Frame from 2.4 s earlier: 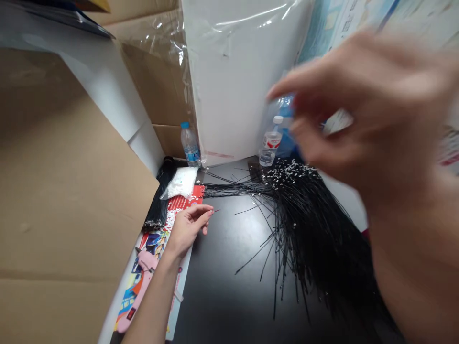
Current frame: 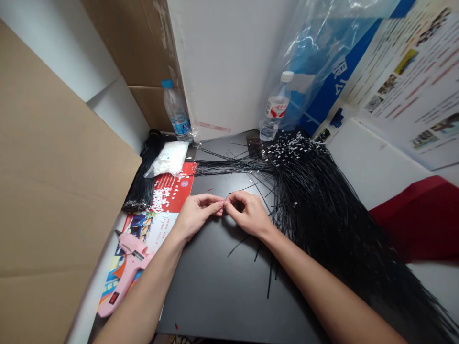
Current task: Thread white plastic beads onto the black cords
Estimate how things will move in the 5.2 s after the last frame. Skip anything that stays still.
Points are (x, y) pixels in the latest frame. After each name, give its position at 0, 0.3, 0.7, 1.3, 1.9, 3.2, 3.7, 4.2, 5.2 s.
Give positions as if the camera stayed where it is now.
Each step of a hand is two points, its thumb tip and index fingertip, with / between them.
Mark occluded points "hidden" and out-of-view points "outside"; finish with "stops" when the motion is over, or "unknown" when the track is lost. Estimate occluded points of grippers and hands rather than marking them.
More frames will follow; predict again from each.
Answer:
thin black cord: (229, 203) (226, 201) (227, 204) (226, 201) (238, 206) hidden hidden hidden hidden
thin black cord: hidden hidden hidden hidden hidden (227, 164) (211, 159) (216, 174) (226, 202)
left hand: (227, 204)/(225, 202) (225, 200)/(222, 199) (225, 203)/(222, 199) (227, 201)/(223, 201) (220, 197)/(218, 195) (172, 192)/(175, 191) (166, 193)/(171, 188) (167, 194)/(173, 195) (223, 198)/(221, 198)
right hand: (225, 203)/(226, 210) (224, 202)/(223, 208) (226, 204)/(225, 207) (225, 203)/(224, 207) (248, 210)/(247, 212) (197, 172)/(199, 174) (197, 150)/(193, 151) unknown

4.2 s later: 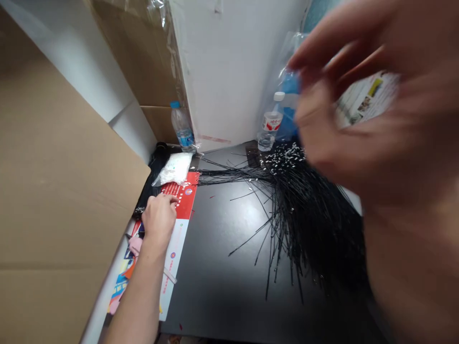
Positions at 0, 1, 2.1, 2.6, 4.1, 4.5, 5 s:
thin black cord: (218, 182) (227, 208) (225, 207) (226, 208) stops
left hand: (174, 201)/(179, 202) (224, 205)/(223, 204) (222, 204)/(222, 203) (221, 204)/(222, 203) (225, 209)/(224, 208) stops
right hand: (329, 63)/(294, 70) (226, 207)/(225, 212) (225, 208)/(223, 208) (226, 209)/(224, 209) (230, 212)/(229, 217) stops

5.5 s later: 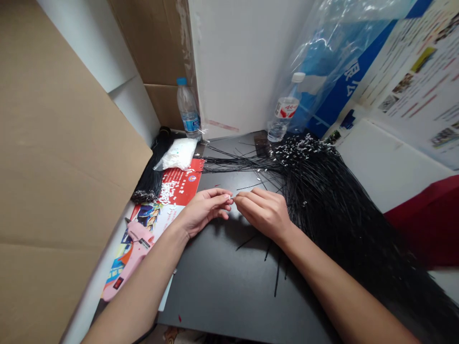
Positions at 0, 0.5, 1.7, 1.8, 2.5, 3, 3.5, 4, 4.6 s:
thin black cord: (235, 199) (234, 199) hidden hidden (233, 197) (237, 197) (238, 196) (238, 196) (259, 199)
small white plastic bead: (231, 197) (231, 198) hidden hidden (229, 195) (232, 195) (235, 195) (234, 194) (225, 186)
left hand: (233, 197)/(232, 196) (235, 196)/(232, 196) (230, 198)/(230, 200) (231, 199)/(230, 200) (229, 193)/(230, 193) (235, 195)/(234, 194) (241, 196)/(236, 194) (241, 193)/(234, 193) (225, 184)/(221, 182)
right hand: (238, 200)/(235, 205) (238, 200)/(235, 203) (230, 204)/(232, 206) (229, 204)/(232, 208) (233, 198)/(232, 201) (235, 199)/(234, 201) (236, 198)/(235, 201) (235, 196)/(234, 200) (273, 205)/(273, 215)

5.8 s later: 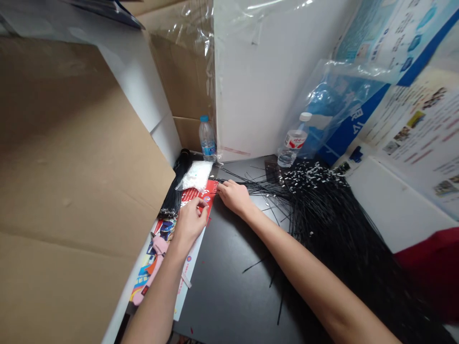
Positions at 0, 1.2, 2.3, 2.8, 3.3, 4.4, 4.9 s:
thin black cord: (247, 189) (257, 214) (253, 220) (254, 225) (253, 221) stops
small white plastic bead: hidden (248, 216) (249, 220) (250, 227) (249, 220) (250, 221) hidden
left hand: (204, 207)/(207, 207) (252, 216)/(247, 216) (250, 221)/(248, 221) (251, 226)/(250, 226) (249, 219)/(250, 219) (252, 221)/(250, 219) (248, 224)/(254, 224)
right hand: (219, 189)/(219, 193) (264, 219)/(257, 218) (253, 223)/(251, 227) (255, 225)/(251, 229) (254, 221)/(252, 225) stops

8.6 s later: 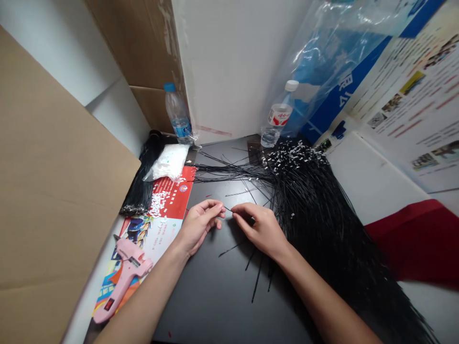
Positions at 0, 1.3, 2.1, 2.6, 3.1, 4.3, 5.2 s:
thin black cord: (229, 210) (232, 211) (230, 200) (233, 195) (232, 196) (233, 199) (232, 200)
small white plastic bead: (222, 206) (229, 210) (226, 200) (229, 194) (228, 196) (228, 199) (229, 200)
left hand: (226, 204)/(224, 207) (233, 209)/(229, 211) (231, 199)/(226, 201) (232, 195)/(229, 194) (231, 195)/(228, 195) (231, 199)/(229, 198) (233, 200)/(229, 200)
right hand: (236, 214)/(230, 214) (235, 215)/(232, 216) (229, 204)/(228, 199) (231, 193)/(229, 197) (230, 198)/(227, 200) (229, 202)/(229, 204) (230, 205)/(230, 207)

